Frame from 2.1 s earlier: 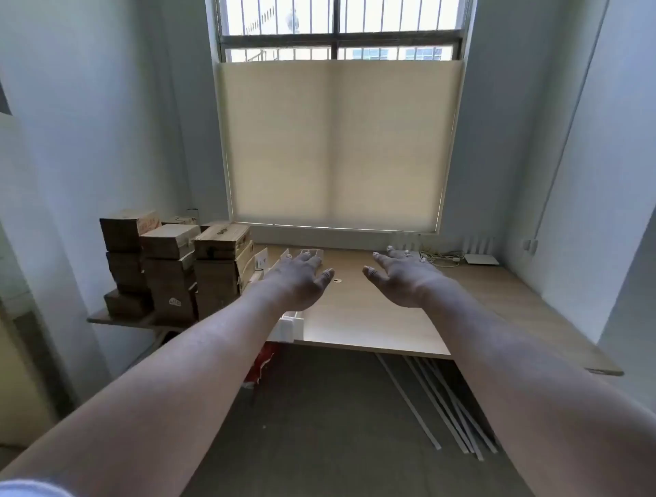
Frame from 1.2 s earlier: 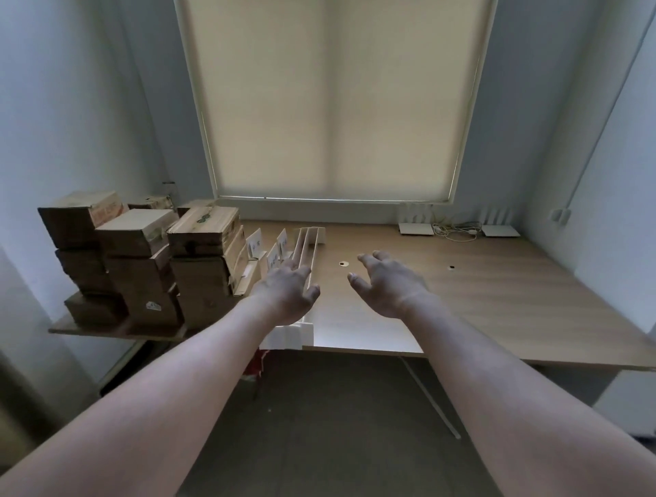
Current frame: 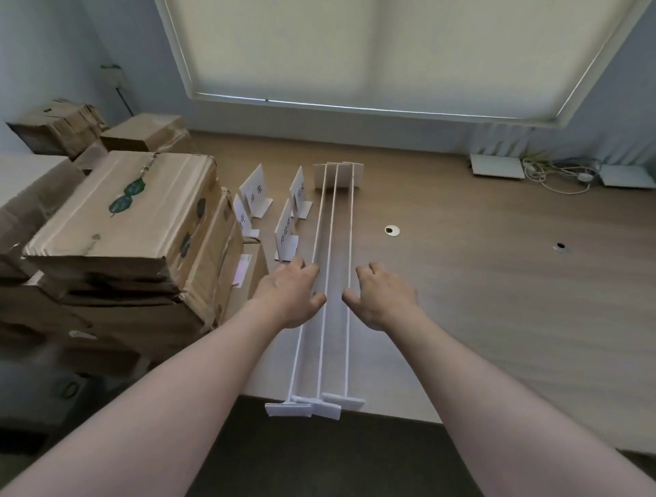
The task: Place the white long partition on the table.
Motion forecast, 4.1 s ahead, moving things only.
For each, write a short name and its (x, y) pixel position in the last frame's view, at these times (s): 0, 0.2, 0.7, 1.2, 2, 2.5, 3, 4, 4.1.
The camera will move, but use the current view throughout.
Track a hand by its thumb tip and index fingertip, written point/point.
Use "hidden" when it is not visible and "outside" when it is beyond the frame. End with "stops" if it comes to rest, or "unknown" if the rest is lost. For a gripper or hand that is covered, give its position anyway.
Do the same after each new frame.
long white partition: (350, 261) (350, 261) (350, 261) (350, 250) (406, 250) (529, 291) outside outside outside
left hand: (323, 289)/(313, 271) (319, 272)/(312, 261) (318, 258)/(316, 245) (308, 260)/(305, 247) (357, 254)/(354, 241) (472, 287)/(467, 269) outside outside outside
right hand: (346, 287)/(362, 280) (343, 266)/(354, 261) (338, 259)/(344, 242) (353, 279)/(347, 255) (413, 283)/(405, 251) (559, 332)/(539, 295) outside outside outside

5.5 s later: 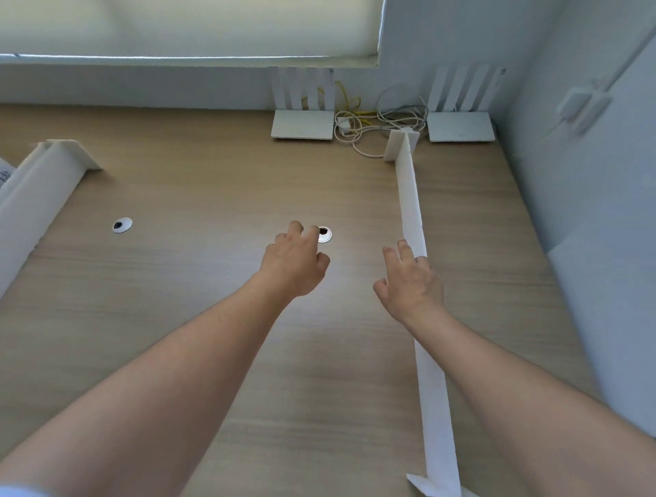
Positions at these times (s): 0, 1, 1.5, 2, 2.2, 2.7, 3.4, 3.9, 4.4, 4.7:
long white partition: (31, 215) (31, 215) (31, 215) (31, 215) (31, 215) (31, 215) (53, 268) (66, 239) (77, 260) (128, 294)
left hand: (319, 251)/(313, 235) outside outside outside outside outside outside outside outside outside
right hand: (386, 278)/(390, 249) outside outside outside outside outside outside outside outside outside/(2, 338)

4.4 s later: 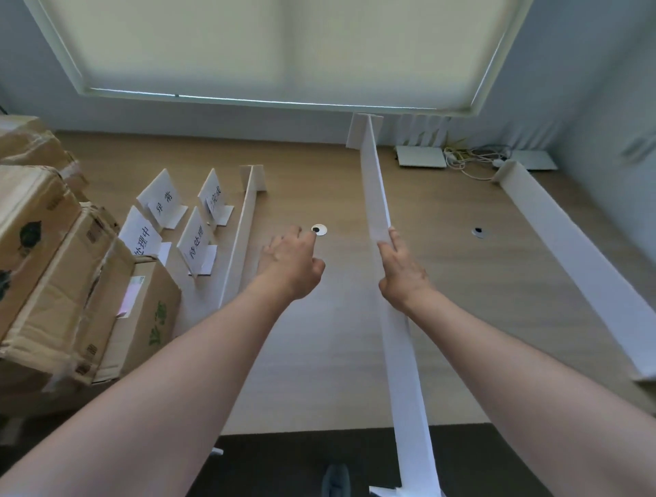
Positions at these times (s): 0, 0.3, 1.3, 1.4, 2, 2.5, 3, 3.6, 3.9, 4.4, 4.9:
long white partition: (382, 241) (446, 259) (492, 242) (486, 244) (470, 245) (469, 251) (478, 245) stops
left hand: (314, 257)/(308, 240) (378, 267)/(371, 252) (468, 223)/(459, 213) (464, 224)/(456, 214) (454, 232)/(446, 223) (452, 241)/(442, 233) (453, 244)/(439, 235) (358, 274)/(343, 260) (282, 286)/(268, 270) (214, 272)/(206, 260) (205, 282)/(200, 273)
right hand: (392, 279)/(381, 254) (468, 296)/(453, 271) (523, 259)/(507, 246) (518, 260)/(501, 247) (499, 263)/(482, 247) (504, 270)/(485, 254) (482, 246)/(481, 235) (390, 258)/(394, 243) (323, 268)/(332, 256) (244, 257)/(256, 246) (218, 263)/(233, 251)

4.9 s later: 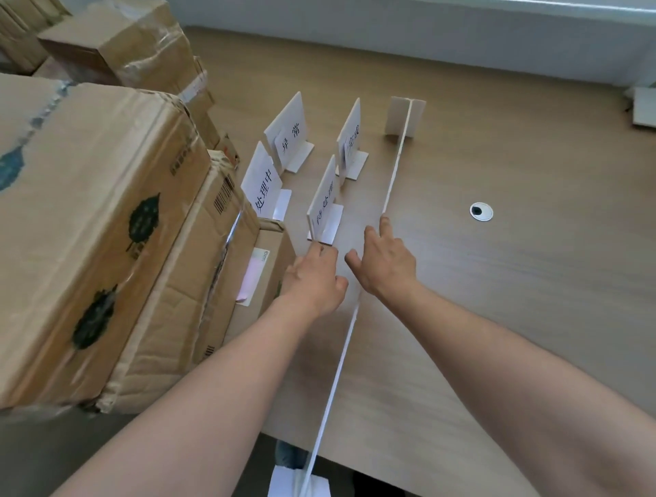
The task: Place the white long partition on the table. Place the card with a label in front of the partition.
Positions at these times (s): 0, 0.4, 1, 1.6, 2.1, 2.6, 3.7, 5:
long white partition: (385, 210) (385, 222) (440, 233) (614, 259) outside outside (599, 181) (599, 181)
left hand: (338, 276)/(330, 257) (333, 272)/(325, 253) (385, 265)/(376, 247) (517, 279)/(506, 254) (630, 244)/(613, 219) (592, 251)/(576, 232) (552, 267)/(536, 247) (318, 215)/(298, 202)
right hand: (354, 248)/(373, 233) (370, 268)/(374, 239) (451, 275)/(438, 252) (626, 302)/(600, 251) outside (651, 282)/(623, 250) (612, 280)/(613, 244) (328, 206)/(321, 186)

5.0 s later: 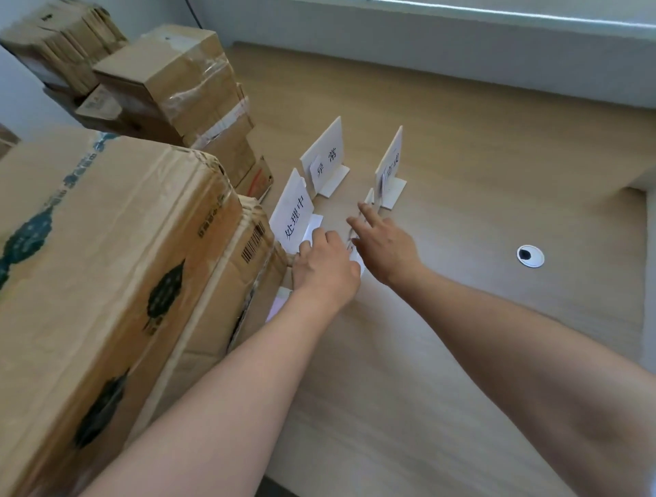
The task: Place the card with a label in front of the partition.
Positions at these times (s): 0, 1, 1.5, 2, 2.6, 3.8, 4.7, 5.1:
white label card 待处理: (361, 225) (540, 212) (598, 161) (591, 156) (604, 157) stops
white label card 处理中: (292, 212) (292, 212) (292, 212) (292, 212) (292, 212) (297, 206) (439, 242) (597, 229)
left hand: (349, 257)/(329, 239) (529, 180)/(503, 181) (572, 138)/(552, 135) (529, 158)/(517, 150) (443, 167)/(428, 160) (326, 228)/(287, 203) (413, 251)/(394, 225) (602, 246)/(573, 219)
right hand: (361, 243)/(354, 221) (575, 202)/(570, 186) (635, 145)/(633, 142) (611, 150)/(617, 136) (525, 138)/(531, 121) (306, 199)/(289, 198) (458, 215)/(453, 212) outside

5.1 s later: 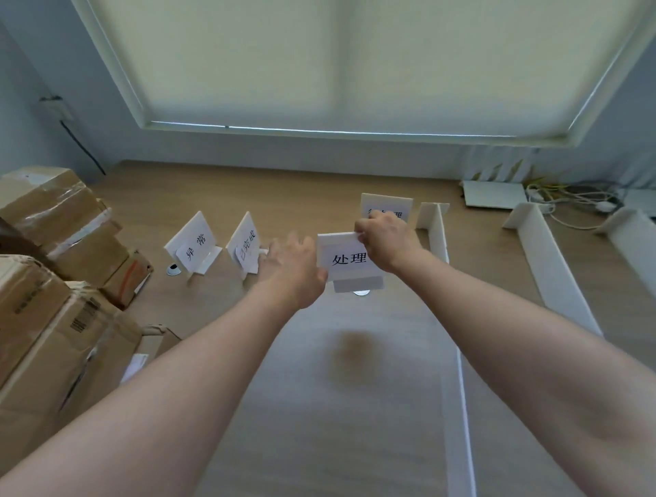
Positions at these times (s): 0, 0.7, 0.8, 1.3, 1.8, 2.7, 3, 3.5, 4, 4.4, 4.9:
white label card 处理中: (353, 258) (496, 262) (501, 259) (492, 236) (474, 232) stops
left hand: (318, 267)/(306, 255) (454, 299)/(439, 283) (472, 288)/(457, 271) (481, 232)/(467, 222) (454, 232)/(444, 222) (383, 255)/(369, 247) (308, 288)/(295, 278) (217, 289)/(209, 277) (222, 269)/(211, 262) (216, 270)/(206, 264) (216, 265)/(204, 254)
right hand: (363, 232)/(360, 232) (548, 244)/(537, 245) (554, 240)/(542, 240) (533, 214)/(524, 215) (506, 213)/(500, 213) (425, 215)/(419, 193) (346, 244)/(340, 217) (271, 242)/(270, 217) (250, 230)/(246, 219) (243, 237)/(236, 229) (263, 235)/(249, 226)

